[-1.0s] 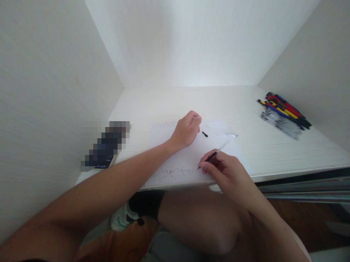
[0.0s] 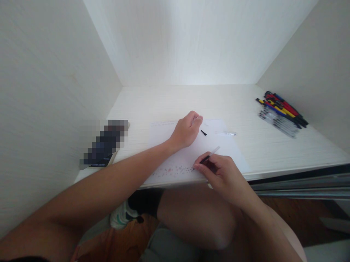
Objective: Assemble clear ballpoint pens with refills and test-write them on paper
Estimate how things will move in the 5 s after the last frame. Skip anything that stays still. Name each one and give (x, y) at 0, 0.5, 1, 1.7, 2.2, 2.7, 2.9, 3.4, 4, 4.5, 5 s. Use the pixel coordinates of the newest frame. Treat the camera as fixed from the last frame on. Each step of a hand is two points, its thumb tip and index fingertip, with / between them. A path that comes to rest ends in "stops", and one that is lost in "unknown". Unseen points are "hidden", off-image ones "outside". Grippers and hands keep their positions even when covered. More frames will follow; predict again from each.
black ink refill: (207, 158) (208, 158) (250, 127) (209, 110) (209, 114) stops
left hand: (201, 116)/(199, 125) (201, 123)/(201, 128) (217, 147)/(208, 149) (219, 157)/(206, 157) (218, 157)/(204, 157) (219, 157)/(211, 152) stops
right hand: (195, 165)/(195, 169) (196, 165)/(195, 169) (234, 124)/(233, 126) (200, 110)/(201, 114) (202, 116)/(202, 118) (203, 117)/(201, 120) stops

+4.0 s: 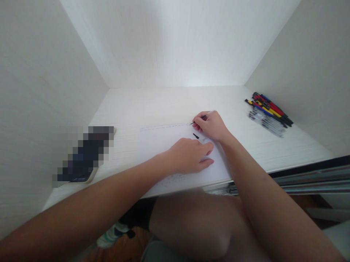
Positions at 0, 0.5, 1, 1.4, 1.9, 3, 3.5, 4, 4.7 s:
black ink refill: (202, 117) (203, 117) (203, 117) (203, 117) (203, 117) (213, 122) (206, 129) (227, 123) (225, 122)
clear pen barrel: hidden hidden hidden hidden hidden (188, 126) (188, 122) (201, 119) (198, 126)
left hand: (211, 161)/(204, 156) (212, 161)/(204, 156) (212, 161)/(204, 156) (212, 161)/(204, 156) (212, 161)/(204, 156) (193, 114)/(197, 107) (188, 108)/(185, 108) (202, 117)/(201, 123) (199, 122)/(202, 130)
right hand: (196, 120)/(193, 124) (196, 120)/(194, 124) (196, 120)/(194, 124) (197, 120)/(194, 124) (197, 120)/(195, 124) (207, 117)/(203, 119) (188, 124)/(198, 128) (210, 117)/(220, 119) (207, 117)/(218, 119)

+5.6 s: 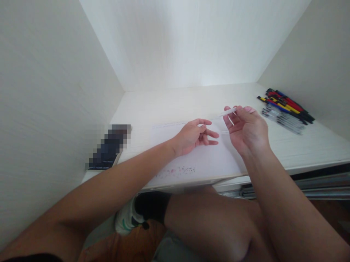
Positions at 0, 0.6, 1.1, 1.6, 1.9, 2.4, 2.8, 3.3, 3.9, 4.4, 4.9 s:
black ink refill: hidden hidden hidden hidden hidden hidden (239, 118) (237, 118) (228, 117) (238, 109) (236, 110)
clear pen barrel: (227, 112) (227, 115) (224, 117) (222, 118) (223, 117) (220, 117) (217, 117) (212, 114) (202, 117) (202, 123) (207, 125)
left hand: (207, 128)/(211, 124) (209, 135)/(209, 125) (215, 125)/(215, 128) (215, 133)/(224, 130) (214, 129)/(221, 125) (209, 117)/(210, 120) (211, 117)/(211, 119) (208, 110)/(208, 111) (203, 106)/(201, 100) (209, 120)/(213, 117) (214, 122)/(219, 120)
right hand: (235, 106)/(246, 111) (233, 106)/(242, 112) (231, 107)/(242, 112) (229, 107)/(240, 113) (230, 107)/(241, 113) (230, 108)/(241, 115) (225, 108)/(237, 116) (223, 107)/(233, 116) (215, 110)/(215, 111) (246, 92)/(224, 111) (233, 100)/(219, 117)

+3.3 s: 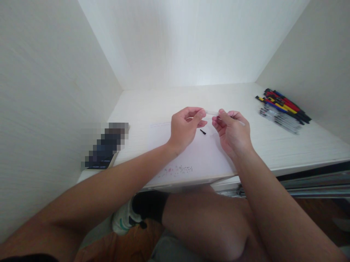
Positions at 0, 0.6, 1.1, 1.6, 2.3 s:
black ink refill: (233, 118) (224, 117) (233, 110) (231, 110) (220, 114)
clear pen barrel: (208, 114) (198, 116) (199, 123) (204, 125) (209, 130)
left hand: (204, 110)/(204, 111) (200, 105)/(197, 100) (205, 120)/(209, 116) (211, 122)/(215, 120) (215, 123)/(220, 126)
right hand: (219, 107)/(229, 116) (211, 110)/(211, 110) (241, 93)/(220, 111) (228, 100)/(215, 117) (224, 103)/(220, 109)

